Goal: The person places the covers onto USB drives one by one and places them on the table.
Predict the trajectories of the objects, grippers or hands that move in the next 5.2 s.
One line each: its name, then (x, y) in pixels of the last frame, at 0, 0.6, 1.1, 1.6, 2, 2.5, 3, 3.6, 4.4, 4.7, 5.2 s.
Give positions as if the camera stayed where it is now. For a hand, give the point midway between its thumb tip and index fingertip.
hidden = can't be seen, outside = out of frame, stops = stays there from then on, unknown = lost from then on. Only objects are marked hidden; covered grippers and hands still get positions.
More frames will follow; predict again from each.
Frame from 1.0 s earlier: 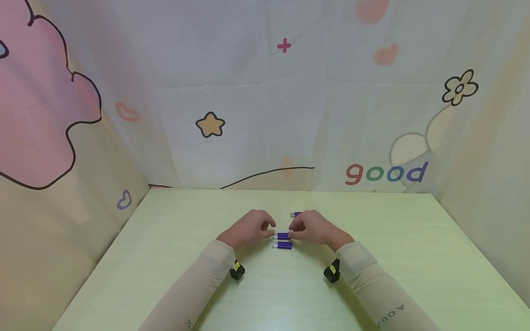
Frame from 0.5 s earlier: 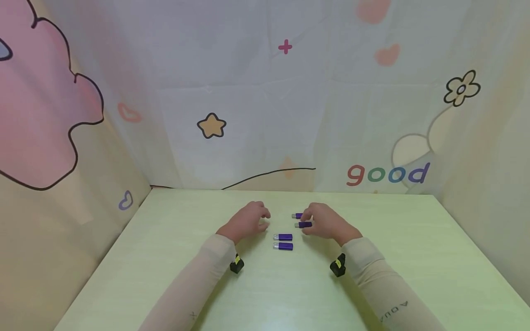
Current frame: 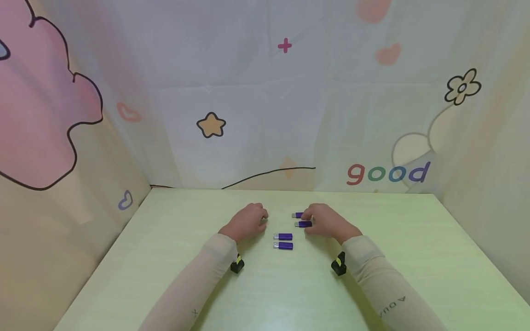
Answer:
clear USB cap: hidden hidden hidden hidden hidden (272, 227) (278, 232) (280, 233) (285, 232) stops
left hand: (267, 218) (266, 219) (261, 221) (261, 223) (265, 222) (274, 227) (281, 231) (283, 232) stops
right hand: (303, 222) (302, 223) (302, 226) (302, 227) (301, 222) (302, 226) (301, 233) (298, 232) (296, 231) stops

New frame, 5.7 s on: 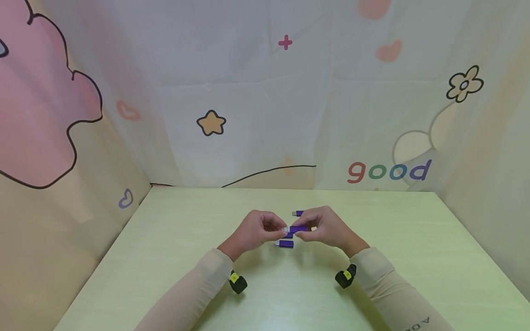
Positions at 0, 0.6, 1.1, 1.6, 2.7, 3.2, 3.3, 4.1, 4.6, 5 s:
purple USB drive: (297, 229) (293, 227) (292, 225) (291, 224) (285, 220) (285, 223) stops
clear USB cap: (286, 229) (284, 228) (282, 225) (282, 224) (278, 220) (278, 223) stops
left hand: (287, 228) (286, 226) (285, 224) (284, 223) (279, 219) stops

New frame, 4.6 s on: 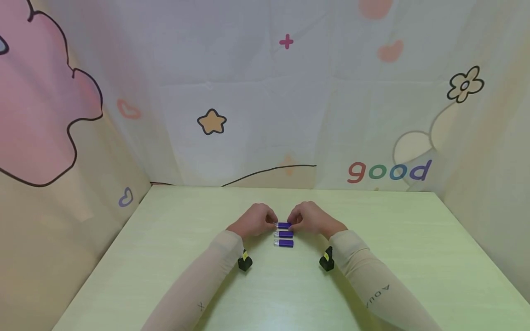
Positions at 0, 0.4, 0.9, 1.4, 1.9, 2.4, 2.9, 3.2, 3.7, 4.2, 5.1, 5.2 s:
left hand: (278, 222) (276, 219) (270, 205) (267, 206) (267, 208) (266, 208) (267, 211) (269, 209) (265, 210) (264, 213) stops
right hand: (288, 224) (290, 219) (297, 209) (298, 210) (299, 212) stops

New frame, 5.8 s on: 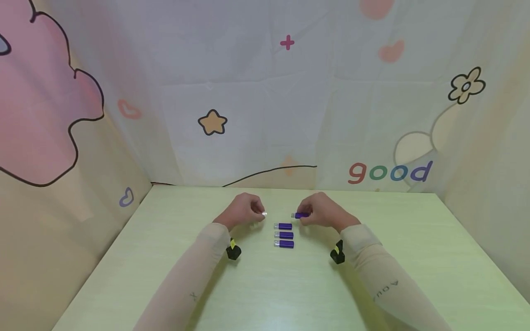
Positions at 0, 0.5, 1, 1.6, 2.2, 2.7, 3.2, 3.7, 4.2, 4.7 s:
purple USB drive: (301, 215) (298, 221) (296, 222) (295, 225) (294, 226) (293, 226) stops
clear USB cap: (264, 214) (264, 219) (267, 221) (274, 226) (278, 226) stops
left hand: (265, 213) (265, 217) (268, 221) (274, 224) (278, 226) (279, 226) stops
right hand: (298, 216) (295, 220) (293, 221) (292, 224) (291, 225) stops

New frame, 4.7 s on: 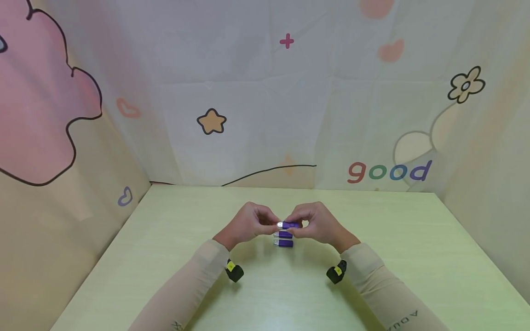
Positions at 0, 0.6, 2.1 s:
purple USB drive: (289, 224) (288, 219) (285, 215)

